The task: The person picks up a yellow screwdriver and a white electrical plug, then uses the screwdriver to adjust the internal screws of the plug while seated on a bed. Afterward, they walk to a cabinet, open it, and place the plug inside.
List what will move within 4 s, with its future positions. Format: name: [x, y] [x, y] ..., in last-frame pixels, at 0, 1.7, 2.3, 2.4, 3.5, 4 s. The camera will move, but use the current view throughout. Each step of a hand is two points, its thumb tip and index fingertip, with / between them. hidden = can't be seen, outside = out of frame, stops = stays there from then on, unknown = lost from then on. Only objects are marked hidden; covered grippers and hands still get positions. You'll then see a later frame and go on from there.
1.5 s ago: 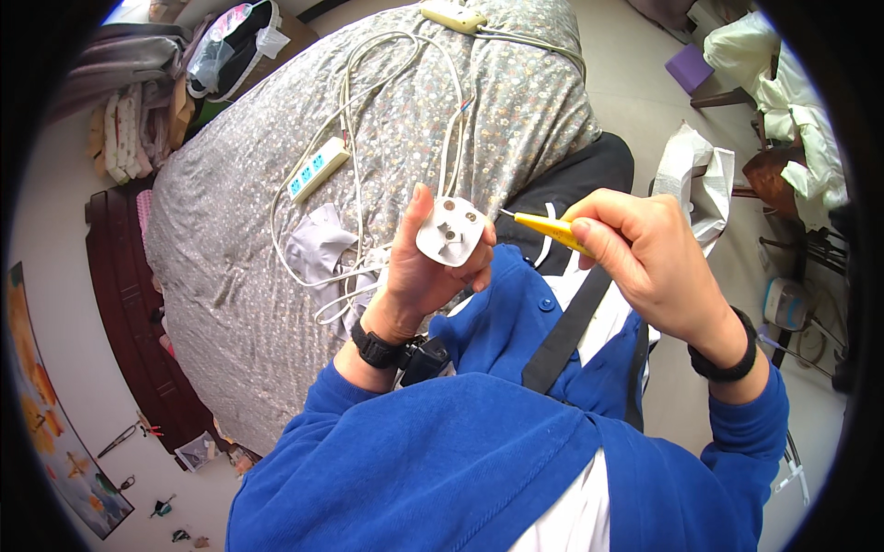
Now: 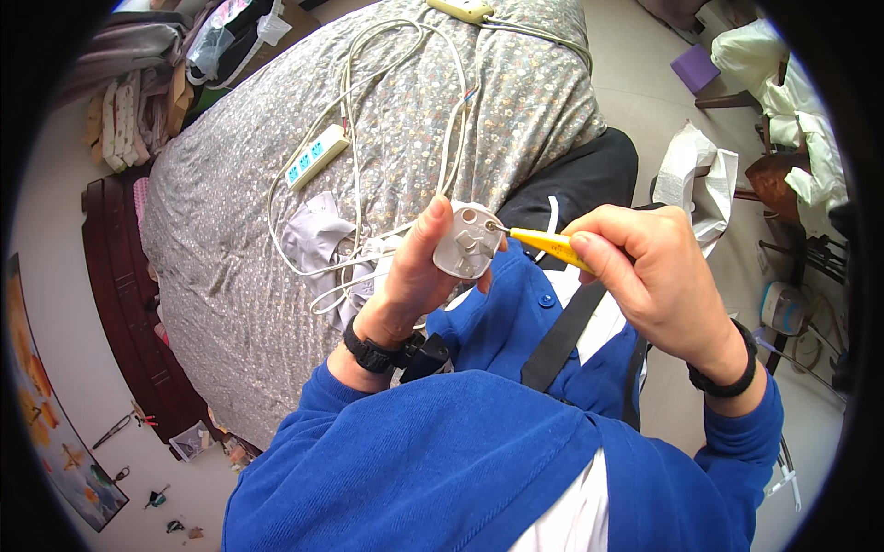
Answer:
white electrical plug: [467, 240] [493, 254] [494, 249] [494, 248] [487, 251] [489, 231]
yellow screwdriver: [555, 246] [559, 253] [548, 246] [548, 246] [547, 253] [594, 229]
left hand: [422, 193]/[500, 230] [484, 217]/[515, 244] [484, 217]/[511, 242] [482, 215]/[511, 241] [462, 209]/[510, 240] [475, 213]/[505, 216]
right hand: [580, 239]/[584, 253] [568, 272]/[594, 261] [567, 256]/[581, 265] [566, 257]/[581, 264] [569, 273]/[588, 267] [585, 250]/[597, 221]

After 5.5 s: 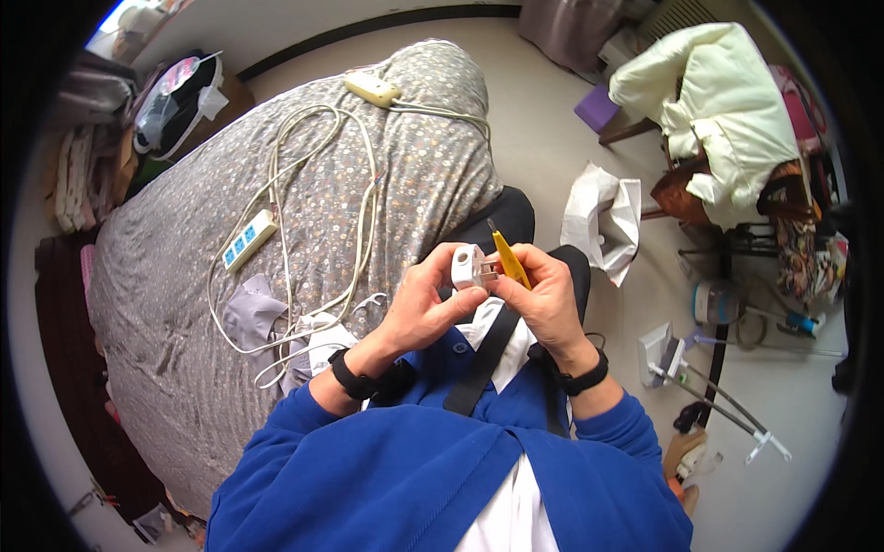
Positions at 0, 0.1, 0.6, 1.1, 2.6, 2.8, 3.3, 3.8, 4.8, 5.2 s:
white electrical plug: [470, 266] [472, 273] [473, 278] [475, 285] [324, 223] stops
yellow screwdriver: [508, 258] [508, 265] [503, 273] [509, 284] [480, 227] [432, 218] [426, 226] [400, 233] [431, 236] [431, 236]
left hand: [482, 291]/[478, 256] [478, 296]/[480, 264] [459, 300]/[476, 261] [452, 273]/[472, 252] [318, 225]/[320, 217] [318, 224]/[325, 220] [328, 221]/[329, 217] [288, 224]/[288, 219] [469, 175]/[449, 185] [549, 196]/[531, 188]
right hand: [492, 279]/[491, 266] [490, 285]/[491, 272] [484, 295]/[490, 283] [489, 297]/[493, 278] [461, 234]/[466, 206] [415, 217]/[422, 199] [414, 219]/[416, 214] [395, 223]/[416, 209] [637, 179]/[632, 202] [755, 382]/[746, 382]

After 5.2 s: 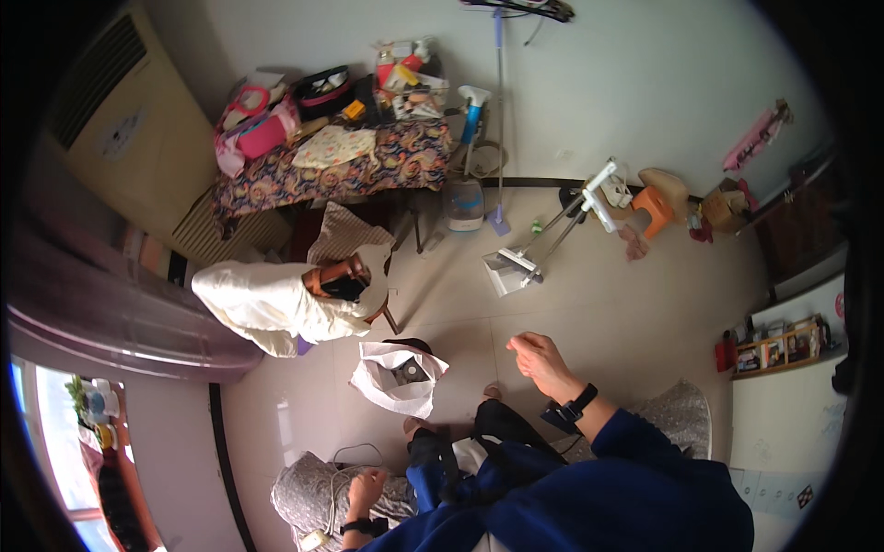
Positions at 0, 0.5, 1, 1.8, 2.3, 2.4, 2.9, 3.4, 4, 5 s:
white electrical plug: outside outside outside outside outside outside [720, 531] [785, 337] [798, 307] [795, 257]
left hand: [383, 472]/[378, 475] [497, 330]/[494, 334] [630, 292]/[625, 287] [614, 403]/[612, 400] [600, 420]/[599, 418] [598, 419]/[597, 415] [621, 369]/[620, 366] [750, 315]/[754, 315] [784, 307]/[785, 305] [788, 259]/[788, 260]
right hand: [514, 338]/[513, 351] [688, 365]/[678, 369] [594, 503]/[599, 499] [387, 546]/[374, 550] outside outside [697, 546]/[712, 520] [769, 349]/[774, 346] [793, 315]/[790, 310] [789, 266]/[786, 265]

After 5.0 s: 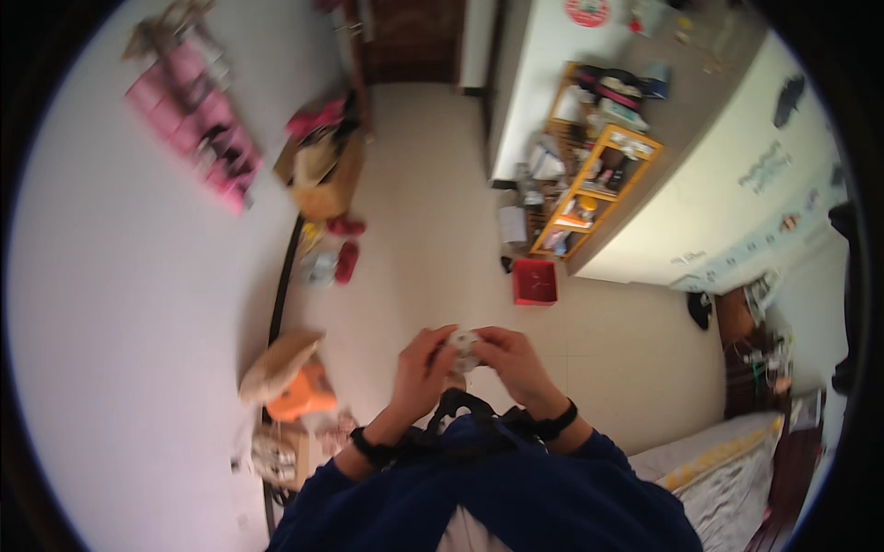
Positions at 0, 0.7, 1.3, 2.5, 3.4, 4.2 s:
white electrical plug: [463, 349] [409, 128] [435, 43] [431, 2] outside outside
left hand: [453, 350]/[456, 330] [413, 139]/[413, 118] [430, 43]/[430, 40] [421, 3]/outside outside outside
right hand: [474, 343]/[464, 338] [414, 121]/[408, 127] [437, 43]/[438, 40] [431, 1]/[431, 1] outside outside

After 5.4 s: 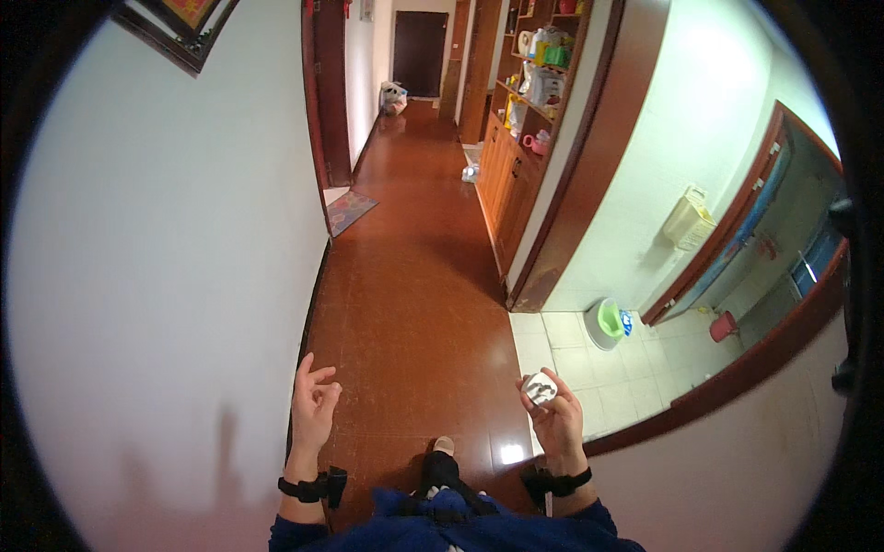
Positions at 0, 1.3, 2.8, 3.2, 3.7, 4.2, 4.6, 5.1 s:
white electrical plug: [540, 389] [443, 132] [426, 87] [429, 83] [421, 73] [419, 70] [420, 67] [419, 61]
left hand: [333, 387]/[310, 357] [366, 149]/[362, 146] [385, 99]/[384, 99] [401, 85]/[401, 85] [390, 86]/[388, 87] [394, 74]/[393, 74] stops
right hand: [543, 401]/[541, 369] [445, 134]/[443, 129] [427, 89]/[426, 86] [430, 83]/[430, 81] [422, 74]/[421, 72] [420, 69]/[420, 69] [420, 67]/[421, 66] [419, 61]/[419, 60]

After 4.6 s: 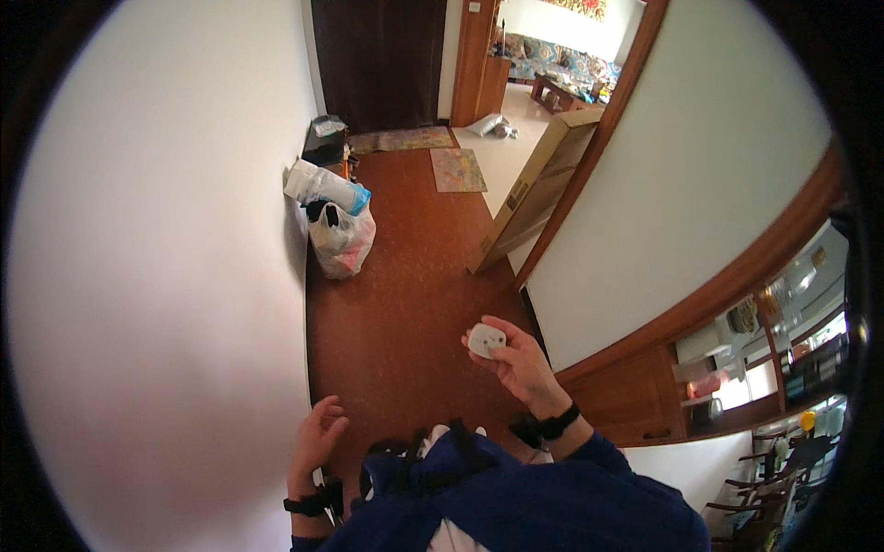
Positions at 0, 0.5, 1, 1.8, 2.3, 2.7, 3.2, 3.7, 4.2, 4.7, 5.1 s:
white electrical plug: [486, 341] [433, 169] [429, 107] [485, 80] [524, 71] [544, 68] [561, 74] [563, 74] [557, 76] [556, 78] [558, 86]
left hand: [342, 421]/[334, 400] [329, 226]/[327, 221] [371, 154]/[370, 152] [425, 84]/[425, 85] [459, 79]/[456, 81] [482, 71]/[480, 73] [500, 68]/[497, 69] [505, 65]/[501, 67] [506, 65]/[500, 66] [506, 64]/[500, 66] [506, 80]/[502, 82]
right hand: [491, 353]/[483, 322] [436, 175]/[429, 155] [432, 110]/[427, 100] [486, 80]/[488, 78] [525, 71]/[526, 70] [545, 67]/[547, 68] [562, 73]/[562, 74] [564, 73]/[563, 74] [559, 76]/[557, 76] [558, 78]/[556, 78] [560, 85]/[558, 87]

